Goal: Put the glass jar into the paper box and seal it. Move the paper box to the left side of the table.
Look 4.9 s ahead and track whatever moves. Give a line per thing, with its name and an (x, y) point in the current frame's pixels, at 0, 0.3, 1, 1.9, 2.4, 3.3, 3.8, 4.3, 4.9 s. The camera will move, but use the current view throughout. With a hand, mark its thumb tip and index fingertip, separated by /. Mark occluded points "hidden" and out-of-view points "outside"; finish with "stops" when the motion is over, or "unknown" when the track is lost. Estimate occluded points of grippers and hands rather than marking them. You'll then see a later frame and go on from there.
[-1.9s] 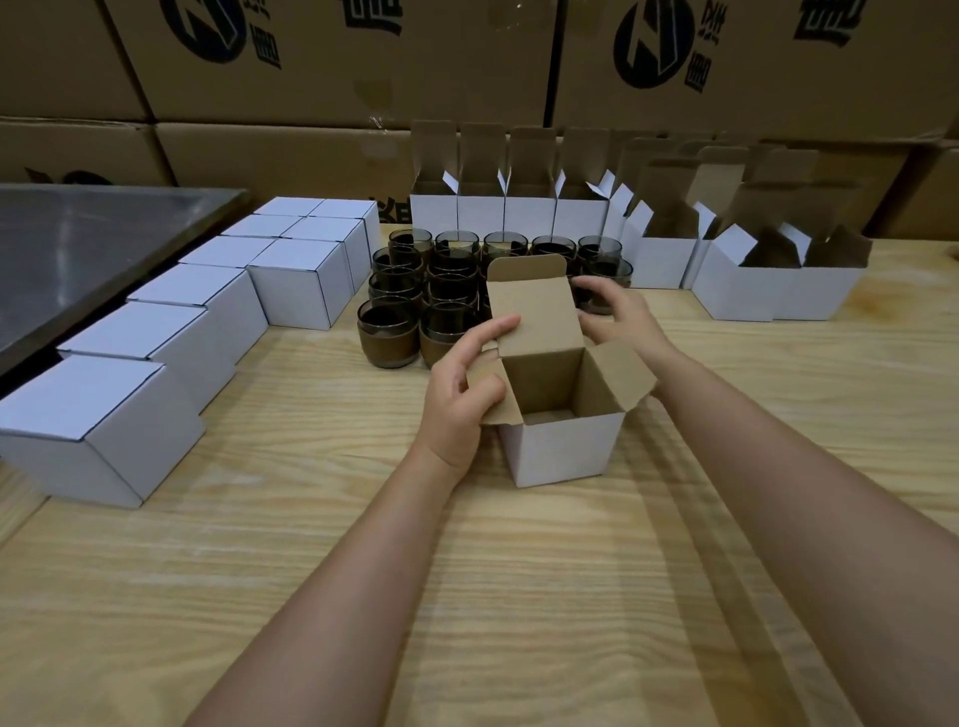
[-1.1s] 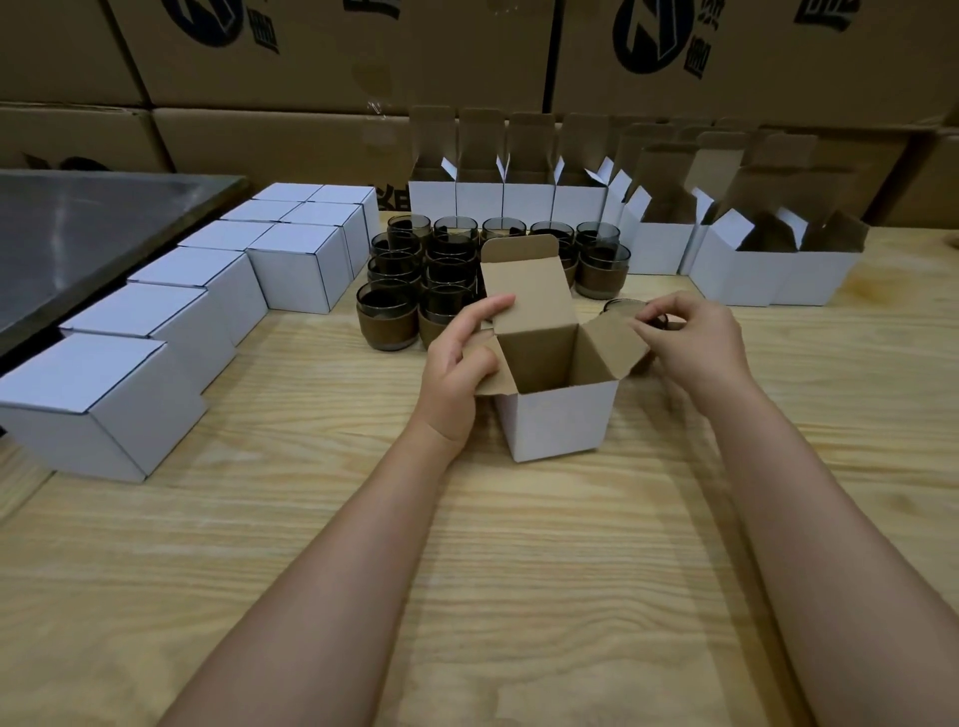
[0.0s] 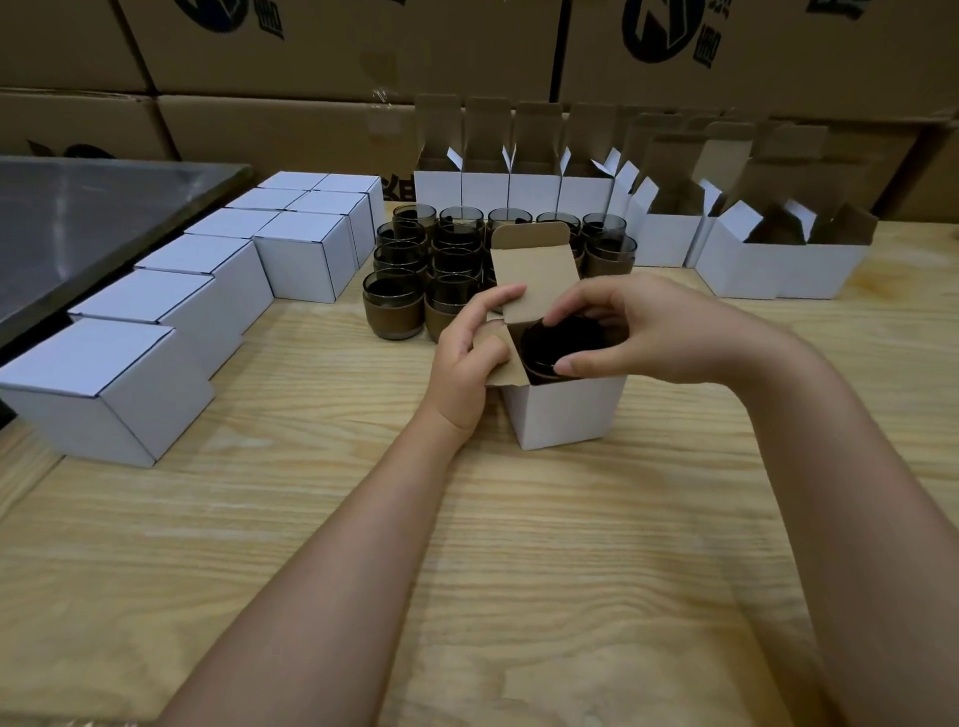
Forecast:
white paper box: (562, 387) (561, 388) (552, 381) (551, 378) (551, 378) (505, 367) (280, 322) (278, 284) (274, 285)
left hand: (503, 350)/(529, 294) (503, 352)/(528, 297) (474, 282)/(463, 250) (491, 303)/(511, 294) (527, 323)/(528, 297) (554, 385)/(520, 366) (301, 329)/(287, 308) (287, 301)/(278, 266) (523, 382)/(528, 377)
right hand: (552, 362)/(538, 325) (545, 364)/(533, 343) (553, 336)/(550, 281) (575, 306)/(563, 311) (567, 359)/(555, 340) (600, 330)/(558, 305) (602, 327)/(555, 312) (599, 326)/(556, 313) (588, 328)/(557, 316)

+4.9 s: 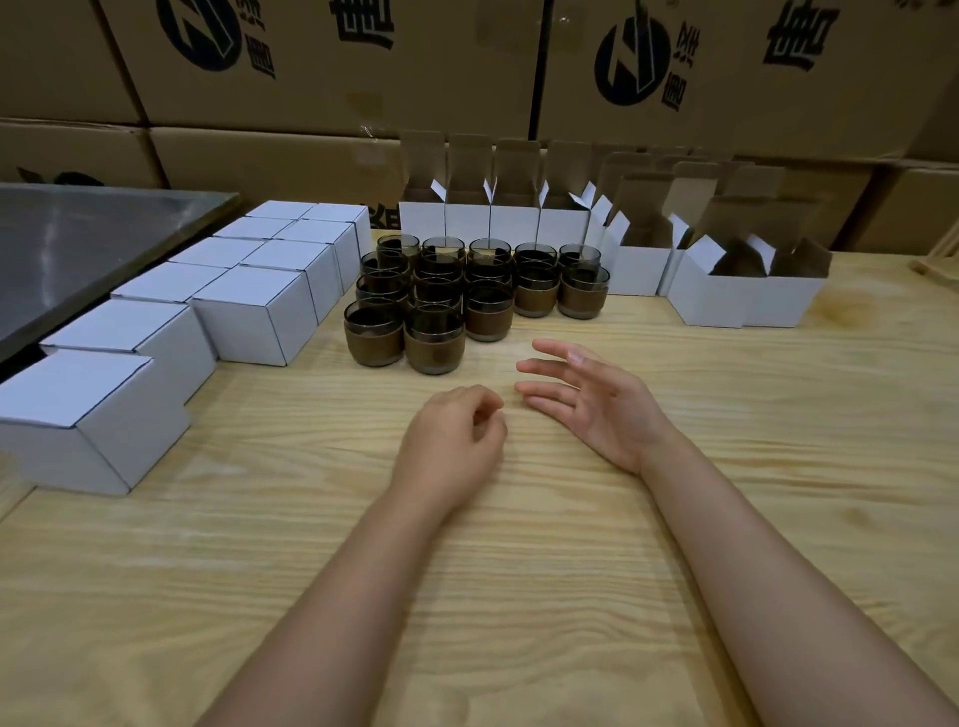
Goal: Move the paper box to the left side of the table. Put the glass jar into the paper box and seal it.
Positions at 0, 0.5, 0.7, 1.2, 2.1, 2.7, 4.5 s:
white paper box: (710, 286) (710, 286) (702, 284) (681, 310) (510, 421) (528, 427) (506, 425)
left hand: (498, 409)/(503, 403) (503, 407)/(508, 403) (503, 408)/(509, 404) (506, 405)/(510, 404) (487, 360)/(467, 305) (454, 376)/(468, 330) (474, 398)/(480, 336)
right hand: (558, 357)/(531, 345) (693, 297)/(740, 261) (710, 290)/(737, 264) (688, 303)/(686, 258) (556, 341)/(537, 327) (585, 379)/(594, 348) (545, 315)/(535, 326)

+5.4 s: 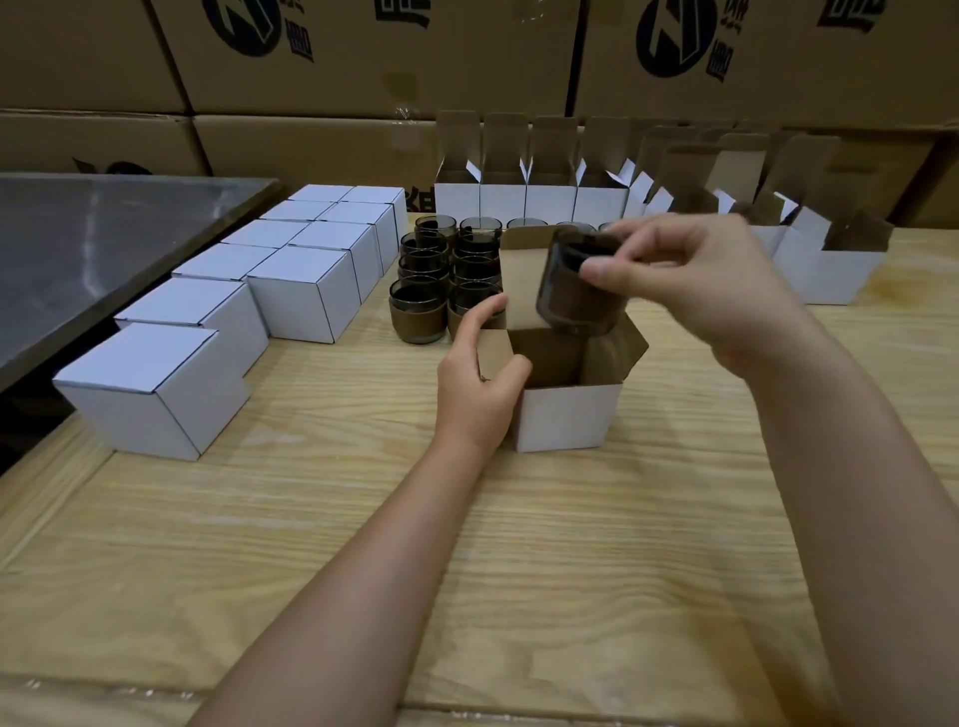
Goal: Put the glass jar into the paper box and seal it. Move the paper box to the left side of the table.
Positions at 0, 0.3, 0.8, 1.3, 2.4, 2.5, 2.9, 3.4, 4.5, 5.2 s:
white paper box: (565, 391) (562, 393) (559, 396) (562, 395) (547, 388) (547, 389) (540, 387) (543, 382) (261, 333) (267, 330)
dark glass jar with brown sleeve: (580, 282) (553, 349) (554, 366) (556, 368) hidden hidden hidden hidden hidden hidden
left hand: (519, 362)/(511, 302) (511, 358)/(511, 299) (502, 348)/(509, 299) (475, 306)/(505, 285) (489, 317)/(515, 318) (490, 316)/(516, 323) (522, 350)/(519, 333) (573, 358)/(553, 354) (287, 330)/(263, 313) (551, 369)/(566, 367)
right hand: (585, 266)/(603, 274) (530, 347)/(576, 359) (515, 348)/(538, 366) (583, 320)/(581, 259) (562, 366)/(555, 352) (562, 362)/(554, 349) (562, 368)/(546, 375) (576, 366)/(552, 306) (594, 341)/(558, 318) (586, 338)/(568, 320)

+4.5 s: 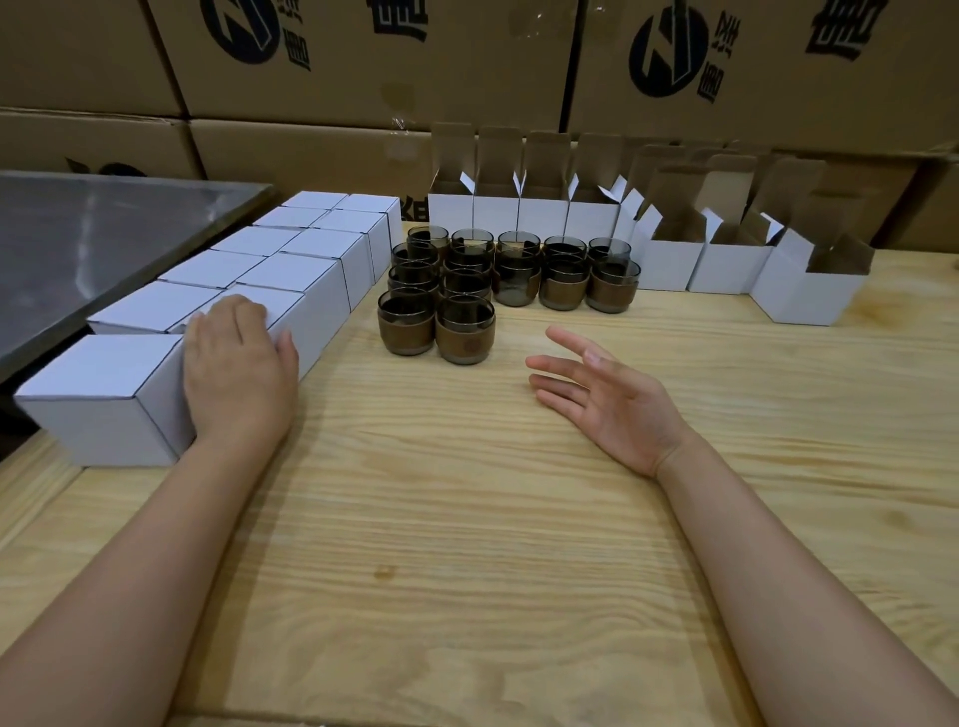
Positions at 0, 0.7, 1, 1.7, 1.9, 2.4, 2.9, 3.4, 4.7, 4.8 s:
white paper box: (809, 282) (809, 282) (809, 282) (808, 294) (778, 311) (589, 378) (564, 386) (576, 400) (570, 407) (570, 408)
left hand: (274, 339)/(250, 321) (536, 384)/(550, 383) (537, 381)/(549, 381) (534, 382)/(546, 385) (533, 382)/(547, 384) (542, 347)/(501, 300) (526, 337)/(517, 304) (505, 365)/(530, 317) (592, 410)/(548, 331) (592, 411)/(548, 330)
right hand: (578, 358)/(544, 333) (571, 354)/(554, 335) (709, 305)/(741, 274) (802, 276)/(813, 281) (771, 291)/(778, 292) (551, 367)/(555, 332) (604, 313)/(592, 295) (630, 371)/(598, 311) (448, 327)/(456, 324) (449, 327)/(453, 326)

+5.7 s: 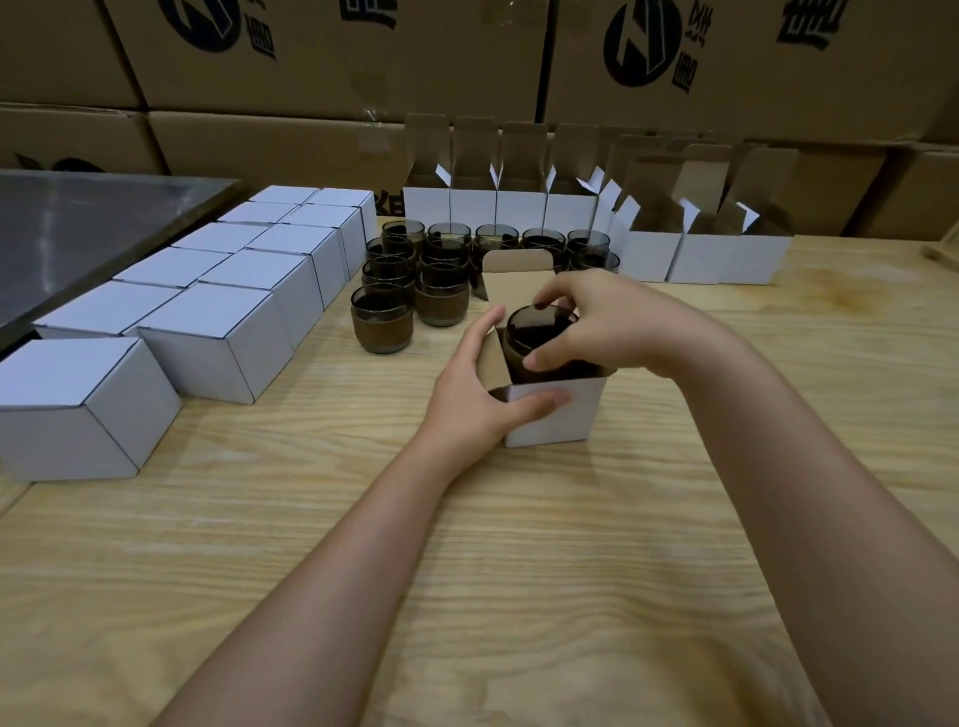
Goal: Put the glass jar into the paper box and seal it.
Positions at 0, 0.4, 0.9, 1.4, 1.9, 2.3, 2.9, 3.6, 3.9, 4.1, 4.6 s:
white paper box: (551, 390) (548, 391) (549, 390) (545, 391) (534, 392) (537, 396) (530, 394) (530, 395) (530, 387) (482, 382) (229, 404)
dark glass jar with brown sleeve: (541, 342) (534, 354) (540, 366) (540, 366) (540, 366) hidden hidden hidden hidden hidden hidden
left hand: (567, 398)/(507, 304) (568, 397)/(507, 302) (566, 394)/(505, 301) (508, 328)/(454, 289) (503, 342)/(465, 275) (494, 349)/(524, 341) (469, 322)/(504, 321) (525, 380)/(538, 347) (508, 378)/(543, 351) (522, 376)/(491, 371) (250, 391)/(223, 387)
right hand: (520, 359)/(525, 298) (532, 362)/(530, 319) (612, 270)/(591, 254) (547, 353)/(561, 304) (562, 338)/(582, 296) (552, 372)/(553, 339) (538, 378)/(548, 357) (565, 380)/(548, 376) (565, 374)/(542, 364) (598, 344)/(577, 330) (585, 351)/(564, 340)

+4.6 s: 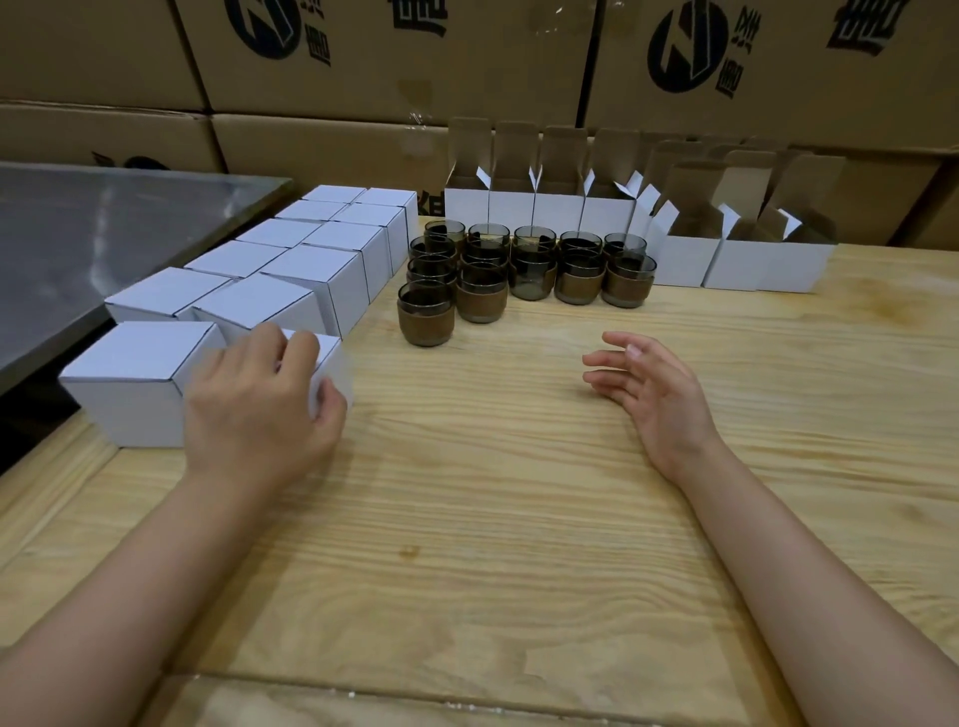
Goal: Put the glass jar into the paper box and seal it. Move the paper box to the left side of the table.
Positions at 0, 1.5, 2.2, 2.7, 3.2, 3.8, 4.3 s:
white paper box: (292, 385) (224, 386) stops
white paper box: (682, 249) (682, 249) (682, 249) (682, 249) (679, 247) (718, 315) (536, 363)
left hand: (312, 373)/(288, 369) (271, 349)/(287, 305) (549, 390)/(541, 363) (554, 398)/(549, 371) (557, 395)/(555, 367) (559, 389)/(547, 373) (528, 333)/(489, 287)
right hand: (622, 350)/(602, 339) (618, 353)/(596, 343) (614, 355)/(595, 345) (660, 308)/(652, 294) (694, 244)/(686, 237) (733, 300)/(716, 302) (532, 363)/(520, 343)

